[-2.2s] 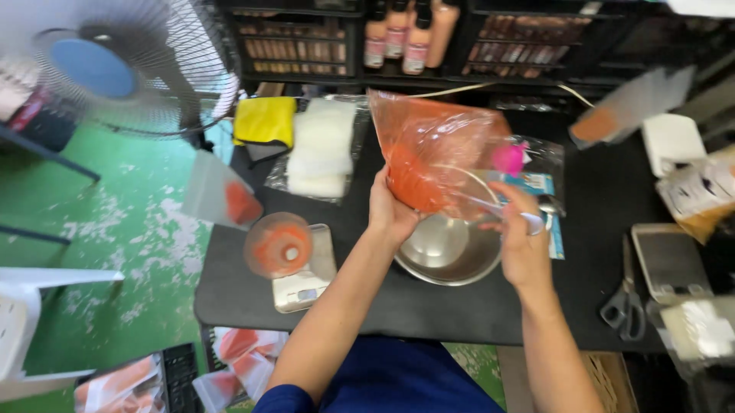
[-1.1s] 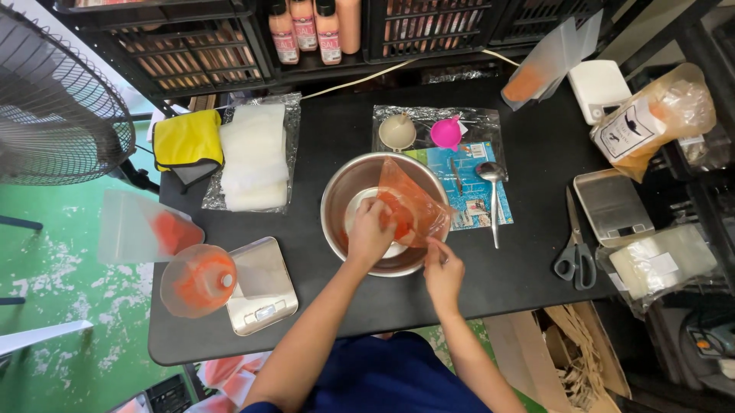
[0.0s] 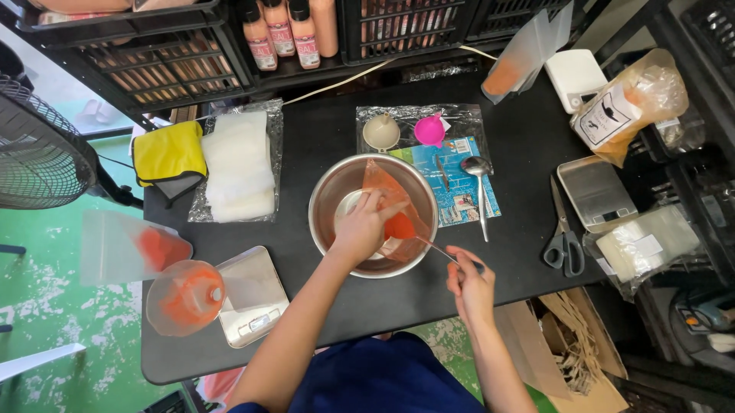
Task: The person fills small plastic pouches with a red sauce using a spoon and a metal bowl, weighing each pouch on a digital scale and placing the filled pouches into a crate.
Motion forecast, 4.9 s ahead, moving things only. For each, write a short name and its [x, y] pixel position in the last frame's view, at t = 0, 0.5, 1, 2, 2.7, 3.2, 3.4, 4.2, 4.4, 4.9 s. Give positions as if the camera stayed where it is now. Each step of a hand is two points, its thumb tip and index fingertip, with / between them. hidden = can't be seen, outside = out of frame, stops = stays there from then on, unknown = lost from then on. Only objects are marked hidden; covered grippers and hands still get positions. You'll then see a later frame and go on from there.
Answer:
long metal spoon: [433, 245] [457, 259] [445, 244] [244, 287] [226, 312] [372, 238] [466, 251] [412, 235] [408, 232] [401, 241]
left hand: [380, 227]/[405, 209] [337, 237]/[337, 235] [162, 370]/[68, 385] [238, 308]/[133, 296] [237, 309]/[132, 300] [228, 355]/[125, 369] [339, 289]/[317, 263] [373, 244]/[365, 249] [345, 205]/[342, 216] [335, 203]/[363, 215]
right hand: [459, 256]/[449, 247] [497, 274]/[482, 267] [499, 249]/[481, 244] [275, 285]/[265, 288] [265, 332]/[246, 331] [433, 249]/[421, 239] [513, 263]/[496, 257] [425, 233]/[415, 229] [423, 235]/[414, 231] [420, 244]/[409, 239]

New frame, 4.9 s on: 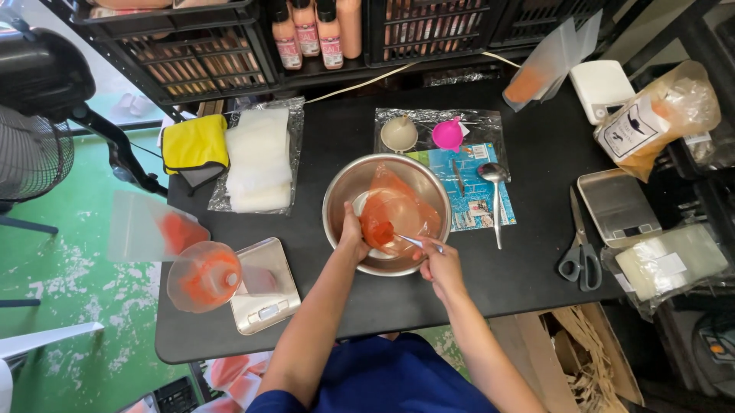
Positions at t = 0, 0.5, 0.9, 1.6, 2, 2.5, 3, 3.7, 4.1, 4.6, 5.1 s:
long metal spoon: [408, 239] [441, 245] [459, 255] [421, 228] [310, 213] [230, 274] [216, 291] [423, 228] [407, 226] [422, 234] [454, 242]
left hand: [346, 197]/[372, 212] [342, 188]/[351, 202] [340, 195]/[345, 196] [278, 193]/[343, 194] [111, 223]/[202, 197] [93, 249]/[176, 222] [95, 253]/[172, 223] [333, 198]/[347, 200] [344, 212]/[366, 217] [340, 210]/[353, 221] [329, 217]/[347, 211]
right hand: [426, 242]/[417, 238] [473, 255]/[463, 249] [503, 265]/[492, 258] [473, 215]/[450, 216] [355, 185]/[340, 192] [274, 299]/[251, 283] [260, 318]/[235, 304] [447, 244]/[438, 233] [420, 235]/[408, 227] [451, 234]/[440, 231] [495, 245]/[481, 241]

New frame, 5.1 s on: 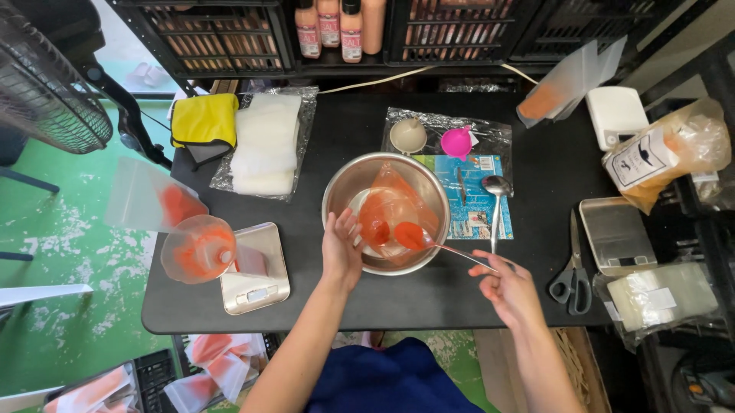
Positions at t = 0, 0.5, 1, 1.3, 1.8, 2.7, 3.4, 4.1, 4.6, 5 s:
long metal spoon: [450, 250] [450, 238] [323, 209] [251, 234] [207, 274] [424, 238] [414, 228] [411, 237] [452, 256] [447, 246]
left hand: [329, 211]/[348, 207] [328, 202]/[359, 195] [152, 210]/[193, 177] [71, 252]/[98, 213] [234, 290]/[156, 244] [308, 306]/[289, 278] [347, 202]/[362, 213] [349, 194]/[360, 210] [349, 199]/[356, 196] [290, 210]/[302, 184]
right hand: [490, 259]/[476, 252] [504, 240]/[486, 240] [378, 190]/[359, 196] [287, 228]/[275, 224] [245, 310]/[225, 291] [455, 243]/[443, 241] [416, 232]/[408, 224] [441, 243]/[429, 239] [497, 265]/[480, 260] [510, 248]/[483, 244]

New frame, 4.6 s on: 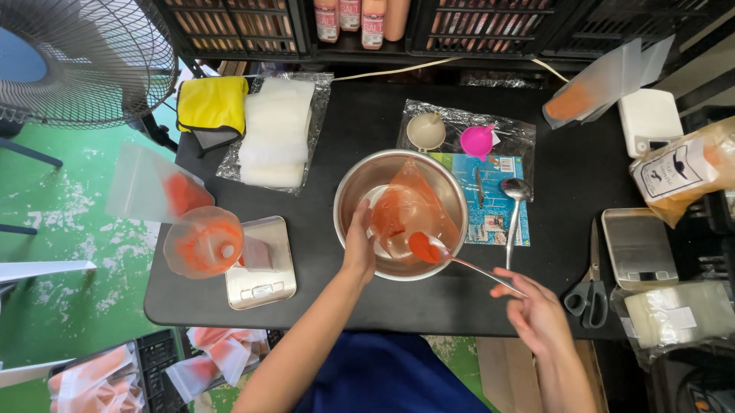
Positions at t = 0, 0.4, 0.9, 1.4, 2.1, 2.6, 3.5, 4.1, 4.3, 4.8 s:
clear plastic bag of red powder: [410, 210] [406, 217] [406, 217] [406, 217] [406, 217] [406, 217] [372, 202] [335, 218] [322, 227] [276, 175]
long metal spoon: [467, 265] [456, 259] [257, 227] [159, 277] [417, 217] [491, 272] [417, 218] [385, 228] [386, 229] [345, 266]
left hand: [365, 203]/[371, 197] [305, 219]/[318, 188] [229, 284]/[138, 215] [224, 280]/[143, 206] [217, 276]/[130, 205] [316, 299]/[282, 242] [373, 165]/[384, 159] [342, 170]/[354, 164] [334, 178]/[351, 173] [187, 143]/[199, 126]
right hand: [514, 279]/[496, 271] [535, 267]/[505, 260] [357, 206]/[341, 208] [268, 303]/[246, 282] [532, 234]/[502, 225] [565, 270]/[536, 275] [434, 239]/[426, 221] [390, 256]/[387, 253] [394, 254]/[388, 251] [353, 209]/[349, 183]

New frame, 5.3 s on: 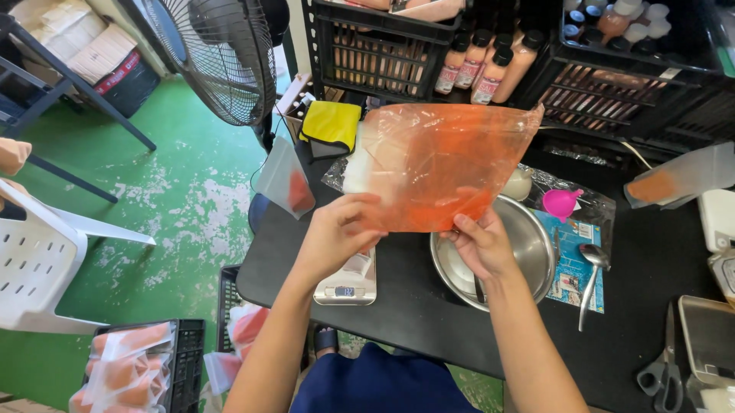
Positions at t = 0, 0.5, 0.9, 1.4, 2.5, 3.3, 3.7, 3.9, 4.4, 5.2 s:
clear plastic bag of red powder: [439, 166] [443, 164] [427, 169] [419, 169] [396, 166] [370, 169] [362, 174] [353, 183] [346, 186] [339, 187]
left hand: [385, 236]/[386, 219] [374, 234]/[369, 227] [400, 193]/[397, 178] [382, 184]/[376, 170] [374, 179]/[369, 164] [321, 182]/[326, 171] [318, 203]/[315, 188] [313, 210]/[308, 200] stops
right hand: [458, 218]/[459, 193] [457, 226]/[463, 208] [443, 218]/[445, 204] [453, 216]/[463, 222] [466, 197]/[466, 205] [457, 199]/[457, 184] [457, 210]/[460, 186] [460, 207]/[461, 194] [436, 221]/[442, 182] [435, 204]/[442, 178]

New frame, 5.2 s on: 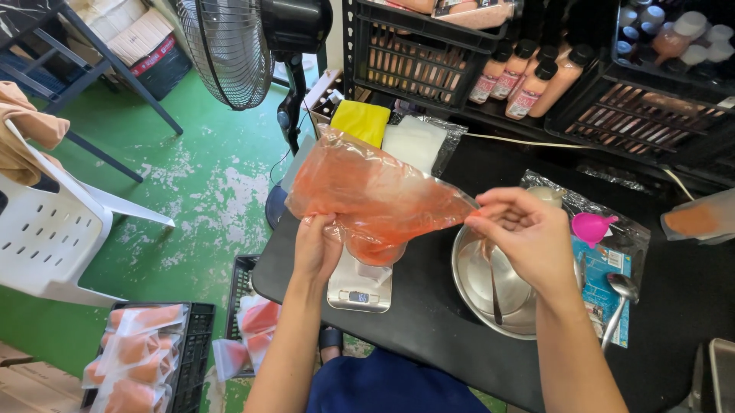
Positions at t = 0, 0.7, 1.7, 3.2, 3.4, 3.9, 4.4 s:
clear plastic bag of red powder: [370, 193] [369, 194] [363, 188] [564, 268] [630, 294] [630, 331] [640, 322]
left hand: [337, 212]/[333, 198] [334, 211]/[332, 192] [330, 206]/[323, 187] [522, 281]/[556, 276] [605, 343]/[649, 311] [626, 349]/[661, 337] [621, 314]/[639, 316]
right hand: [470, 221]/[480, 196] [416, 232]/[417, 213] [393, 233]/[413, 227] [577, 277]/[565, 270] [609, 297]/[605, 293] [616, 324]/[605, 310] [661, 325]/[670, 311]

